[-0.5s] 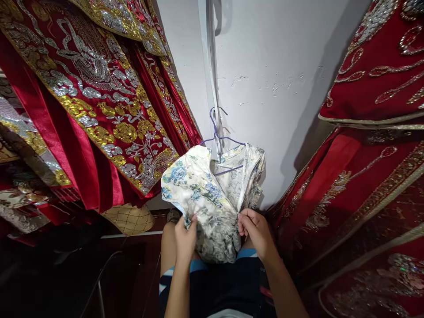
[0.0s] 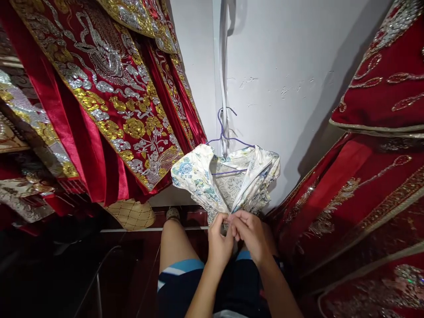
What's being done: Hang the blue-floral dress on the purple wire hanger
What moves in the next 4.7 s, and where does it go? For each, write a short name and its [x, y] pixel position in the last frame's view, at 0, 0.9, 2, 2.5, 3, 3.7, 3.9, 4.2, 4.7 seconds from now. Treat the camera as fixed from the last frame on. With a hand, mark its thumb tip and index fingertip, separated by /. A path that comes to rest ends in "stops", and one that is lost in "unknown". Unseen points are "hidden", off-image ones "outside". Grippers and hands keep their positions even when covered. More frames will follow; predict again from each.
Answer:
blue-floral white dress: [224, 187] [225, 197] [234, 193] [236, 197] [237, 227] [229, 230] [223, 218] [214, 212] [220, 208]
left hand: [231, 222]/[231, 226] [220, 169]/[222, 159] [194, 195]/[196, 196] [204, 205]/[206, 209] [233, 215]/[234, 220] [191, 222]/[186, 231] [187, 212]/[186, 220] [181, 208]/[181, 210] [191, 181]/[192, 181]
right hand: [228, 214]/[231, 225] [226, 160]/[230, 165] [241, 207]/[246, 215] [242, 212]/[249, 222] unknown

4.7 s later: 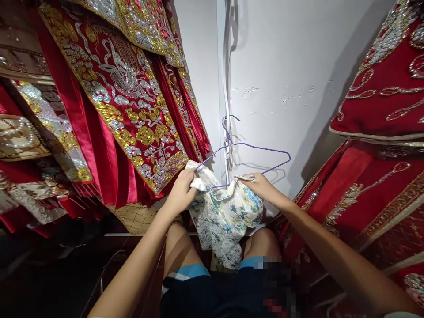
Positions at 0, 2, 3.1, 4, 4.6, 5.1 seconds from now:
blue-floral white dress: [224, 212] [232, 203] [192, 263] [224, 223] [237, 208] [225, 204]
purple wire hanger: [238, 159] [238, 159] [180, 197] [217, 168] [233, 155] [232, 156]
left hand: [196, 186]/[197, 186] [195, 185]/[193, 186] [194, 172]/[211, 188] unknown

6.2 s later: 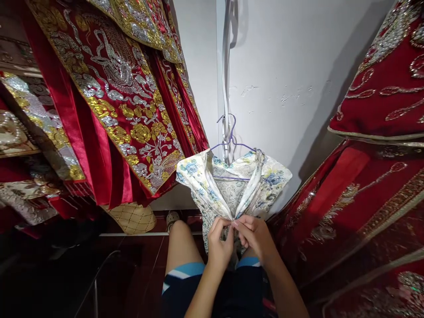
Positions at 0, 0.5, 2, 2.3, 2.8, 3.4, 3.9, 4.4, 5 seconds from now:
blue-floral white dress: [232, 196] [227, 197] [221, 191] [239, 194] [242, 205] [235, 255] [250, 235] [223, 220] [224, 216]
left hand: [231, 225]/[232, 233] [240, 229]/[241, 236] [166, 171]/[166, 172] [192, 194]/[193, 194] [208, 203]/[209, 209] [234, 214]/[235, 220] [227, 254]/[226, 264] [199, 235]/[196, 248] [183, 182]/[181, 190]
right hand: [230, 223]/[234, 232] [241, 157]/[240, 164] [229, 200]/[235, 207] [246, 208]/[250, 217] [254, 214]/[257, 222] [241, 221]/[225, 233] [248, 207]/[250, 200] [233, 175]/[229, 168] [263, 181]/[265, 185]

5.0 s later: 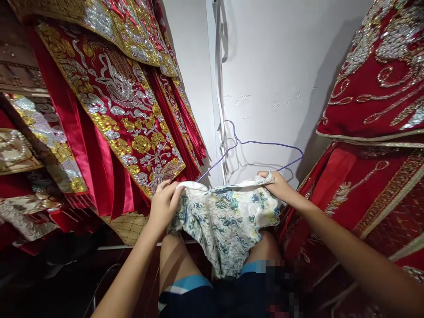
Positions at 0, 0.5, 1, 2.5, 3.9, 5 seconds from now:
blue-floral white dress: [225, 221] [226, 220] [227, 210] [233, 200] [238, 222] [218, 200]
purple wire hanger: [245, 159] [245, 159] [245, 159] [245, 159] [209, 157] [212, 127]
left hand: [183, 189]/[182, 198] [219, 163]/[212, 172] [210, 162]/[202, 171] [184, 179]/[182, 180] [222, 181]/[199, 156] [198, 219]/[199, 212]
right hand: [261, 184]/[263, 188] [255, 186]/[254, 185] [258, 165]/[262, 153] [298, 157]/[275, 158] unknown

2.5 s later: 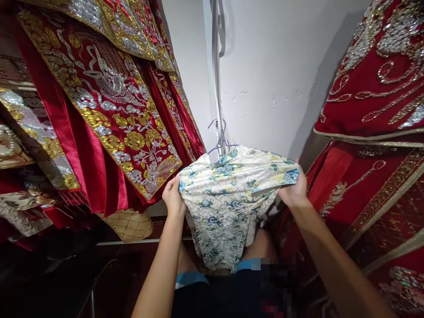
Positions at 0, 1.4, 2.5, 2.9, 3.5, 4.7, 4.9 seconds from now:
blue-floral white dress: [229, 199] [232, 221] [213, 198] [209, 203] [205, 207] [205, 196] [206, 192]
purple wire hanger: [223, 147] [204, 155] [207, 125] [212, 140] [217, 157] stops
left hand: [179, 177]/[178, 178] [218, 180]/[194, 154] [192, 217]/[194, 210] unknown

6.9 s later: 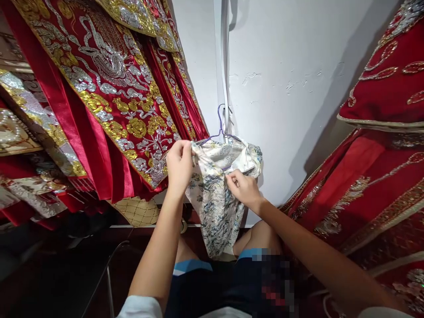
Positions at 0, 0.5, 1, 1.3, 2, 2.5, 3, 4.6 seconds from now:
blue-floral white dress: [221, 192] [229, 183] [228, 188] [230, 186] [218, 250] [220, 237] [216, 229] [224, 202]
left hand: [190, 141]/[194, 150] [168, 172]/[167, 165] [204, 200]/[204, 198] [216, 197]/[219, 201] [225, 235]/[232, 225] [214, 209]/[210, 212] [215, 195]/[217, 195] [189, 174]/[186, 181]
right hand: [227, 177]/[229, 183] [226, 195]/[230, 199] [229, 210]/[233, 210] [242, 208]/[242, 209] [230, 269]/[235, 262] [242, 207]/[244, 216] [224, 201]/[211, 212] [248, 166]/[248, 168]

